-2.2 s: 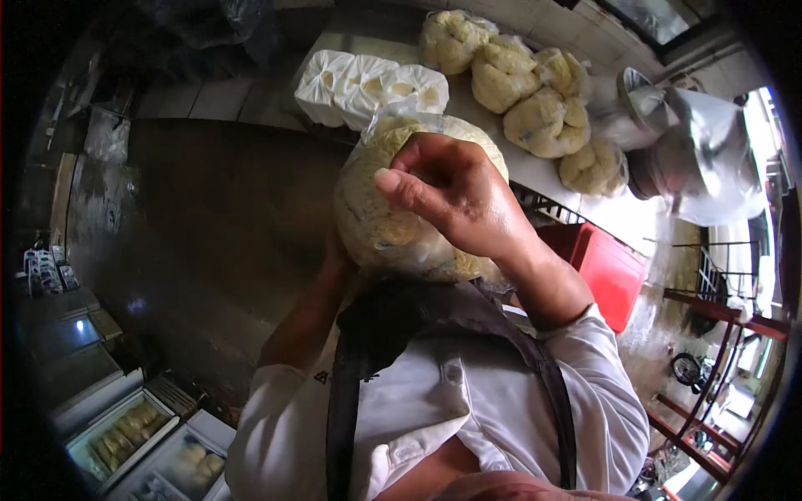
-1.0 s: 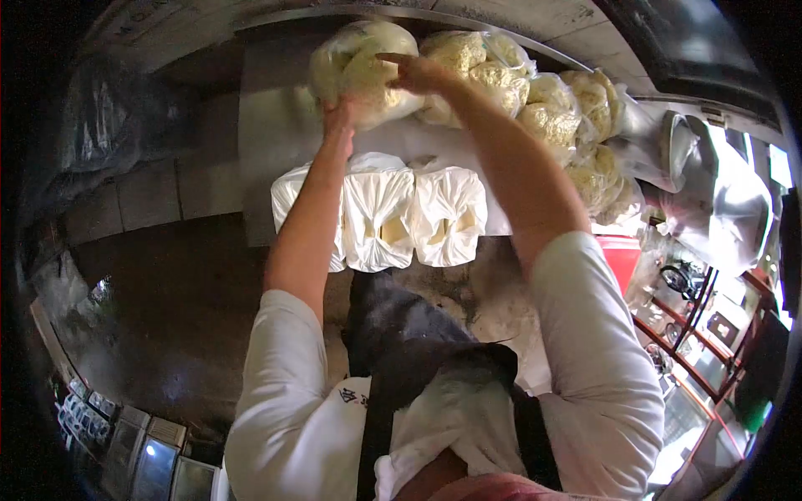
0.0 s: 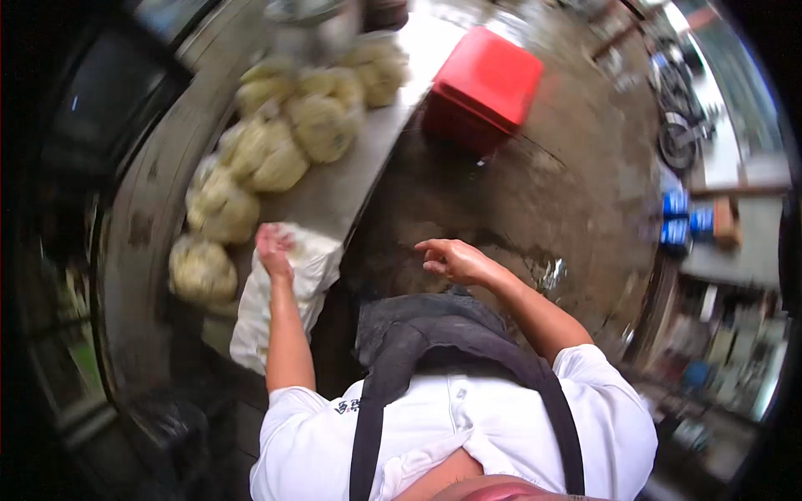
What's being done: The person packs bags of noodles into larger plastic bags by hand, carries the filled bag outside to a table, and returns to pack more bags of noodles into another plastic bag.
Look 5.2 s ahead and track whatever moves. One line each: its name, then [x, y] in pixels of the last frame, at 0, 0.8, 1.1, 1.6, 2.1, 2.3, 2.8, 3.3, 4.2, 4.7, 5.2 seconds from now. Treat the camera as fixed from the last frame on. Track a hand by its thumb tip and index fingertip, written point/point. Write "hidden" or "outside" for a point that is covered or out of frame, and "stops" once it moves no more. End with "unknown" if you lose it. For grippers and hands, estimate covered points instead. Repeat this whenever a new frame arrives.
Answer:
left hand: [273, 231]/[275, 226] [661, 259]/[654, 256] [690, 305]/[685, 305] [704, 309]/[700, 308] [713, 345]/[710, 346] [715, 355]/[712, 357] [721, 367]/[718, 368] [728, 385]/[726, 386] [736, 379]/[735, 380] [743, 363]/[742, 362] [750, 346]/[749, 346]
right hand: [429, 269]/[420, 250] [664, 306]/[663, 301] [681, 316]/[679, 313] [703, 328]/[702, 325] [704, 353]/[702, 353] [708, 363]/[706, 363] [720, 372]/[720, 371] [722, 385]/[720, 385] [730, 382]/[730, 382] [742, 365]/[742, 364] [745, 350]/[745, 349]

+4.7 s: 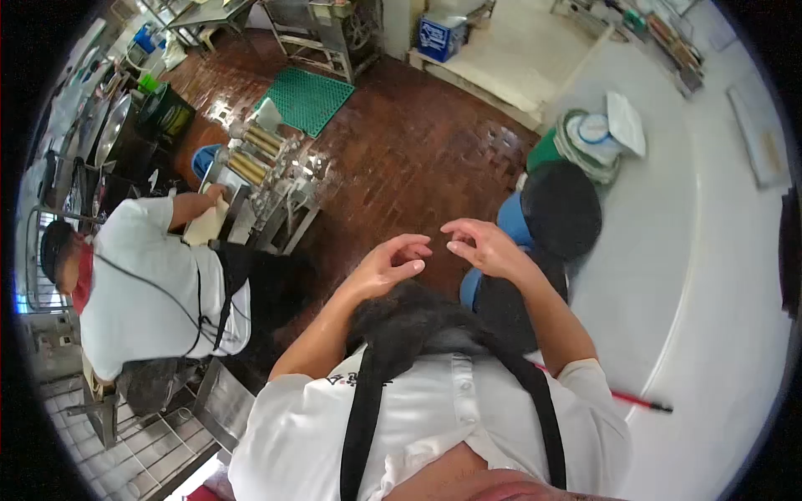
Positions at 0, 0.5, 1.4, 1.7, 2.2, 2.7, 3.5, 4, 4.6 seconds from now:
left hand: [426, 269]/[431, 247] [384, 54]/[391, 49] outside [232, 0]/[232, 2] [187, 22]/[187, 24] [172, 16]/[173, 17] [168, 7]/[170, 6] outside outside
right hand: [455, 253]/[452, 237] [420, 80]/[420, 77] outside outside [191, 13]/[189, 15] [180, 12]/[179, 14] outside outside outside

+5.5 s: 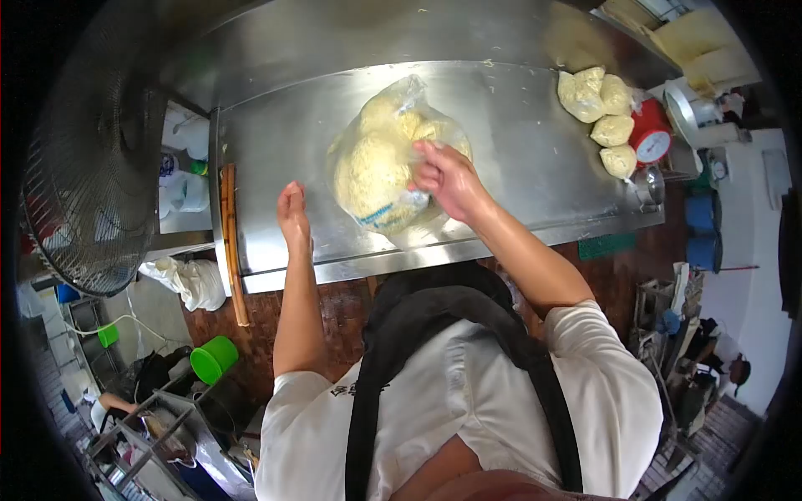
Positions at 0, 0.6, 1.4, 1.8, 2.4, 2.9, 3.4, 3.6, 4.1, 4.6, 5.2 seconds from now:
large clear bag of packed noodles: [395, 163] [478, 194] [670, 258] [703, 254] [721, 221] [734, 225] [740, 245] [742, 260] [739, 294] [732, 335] [718, 380]
left hand: [295, 188]/[301, 183] [427, 178]/[453, 176] [697, 227]/[687, 238] [715, 226]/[708, 238] [734, 199]/[731, 208] [743, 208]/[740, 216] [751, 233]/[747, 238] [752, 247]/[748, 252] [749, 285]/[746, 289] [742, 329]/[738, 331] [727, 378]/[723, 381]
right hand: [424, 143]/[417, 152] [579, 215]/[575, 218] [746, 275]/[741, 277] [753, 254]/[751, 257] [759, 224]/[757, 226] [763, 228]/[761, 230] [763, 249]/[761, 250] [763, 262]/[761, 264] [759, 298]/[757, 300] [749, 339]/[747, 340] [733, 385]/[731, 386]

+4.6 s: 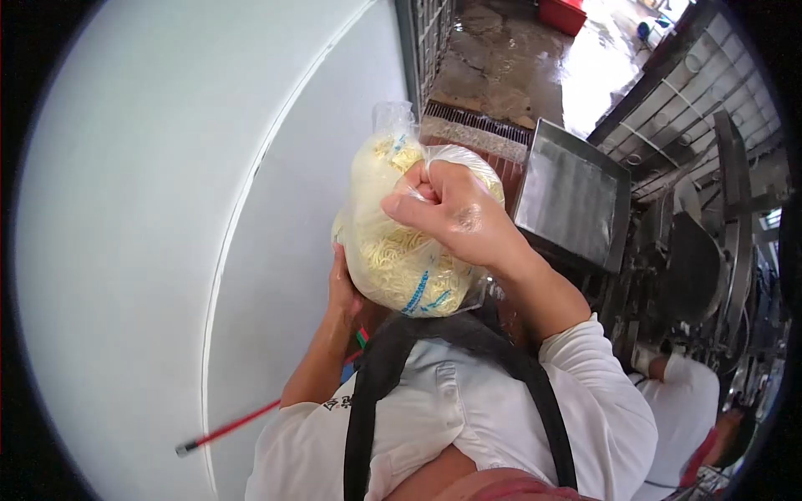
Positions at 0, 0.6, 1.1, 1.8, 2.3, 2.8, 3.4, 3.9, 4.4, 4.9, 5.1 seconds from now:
large clear bag of packed noodles: [407, 232] [488, 13] outside outside outside outside outside outside stops
left hand: [336, 241]/[364, 230] [444, 10]/[459, 19] outside outside outside outside outside outside outside outside outside
right hand: [389, 207]/[409, 208] outside outside outside outside outside outside outside outside outside outside

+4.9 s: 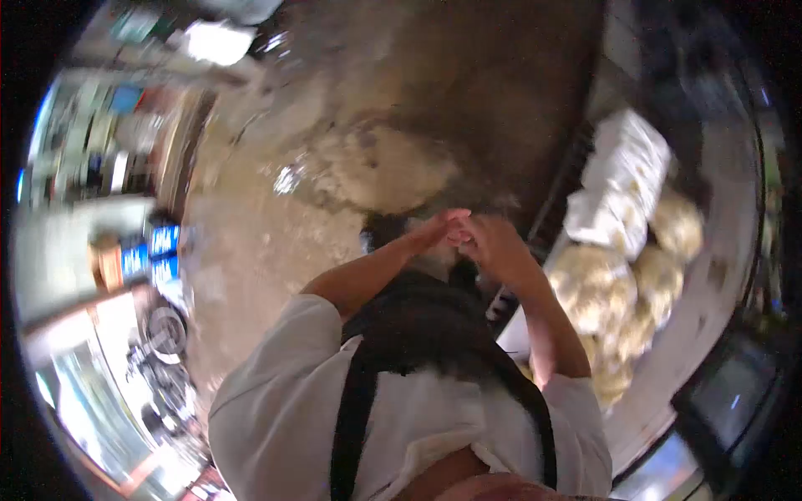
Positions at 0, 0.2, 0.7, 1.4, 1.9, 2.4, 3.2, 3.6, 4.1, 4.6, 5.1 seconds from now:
left hand: [463, 224]/[469, 217] [306, 215]/[319, 205] [185, 169]/[193, 161] [114, 145]/[119, 142] [101, 118]/[106, 116] [89, 111]/[93, 109] [82, 109]/[84, 108] [81, 107]/[83, 105] [75, 122]/[77, 121] [69, 138]/[70, 137] [65, 169]/[66, 170]
right hand: [463, 251]/[462, 218] [337, 244]/[333, 220] [194, 157]/[199, 149] [126, 131]/[127, 132] [108, 111]/[109, 112] [96, 104]/[97, 104] [85, 105]/[86, 104] [86, 103]/[87, 103] [77, 119]/[77, 120] [73, 135]/[73, 135] [64, 167]/[65, 168]

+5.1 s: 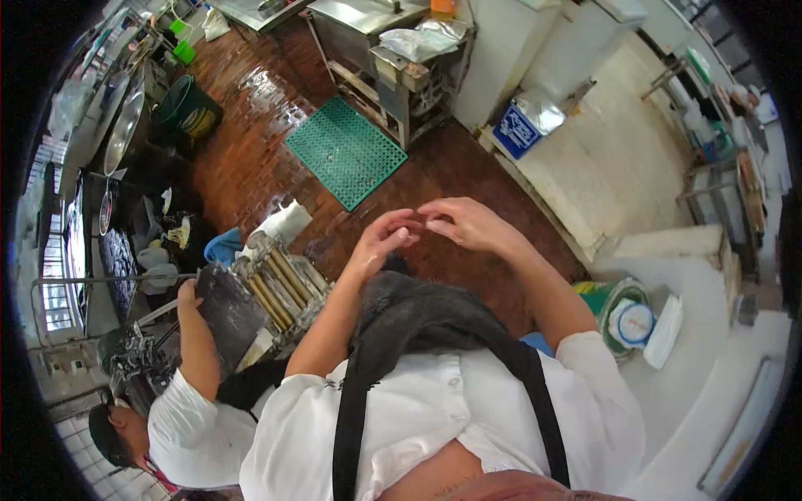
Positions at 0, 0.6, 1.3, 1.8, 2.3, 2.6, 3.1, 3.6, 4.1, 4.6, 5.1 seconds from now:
empty clear plastic bag with blue print: hidden hidden hidden hidden hidden hidden [82, 82] [79, 82] [75, 89] [76, 91] [117, 91]
left hand: [407, 230]/[412, 211] [327, 42]/[334, 41] [224, 50]/[227, 53] [165, 60]/[166, 61] [136, 88]/[137, 91] [127, 101]/[129, 103] [106, 102]/[108, 102] [83, 89]/[80, 93] [80, 89]/[79, 90] [73, 96]/[73, 96] [115, 88]/[118, 89]
right hand: [431, 227]/[425, 213] [369, 52]/[369, 49] [226, 22]/[224, 25] [188, 41]/[188, 42] [117, 68]/[122, 66] [93, 85]/[93, 84] [88, 86]/[88, 86] [82, 83]/[84, 81] [78, 87]/[77, 87] [76, 91]/[75, 91] [115, 87]/[115, 85]

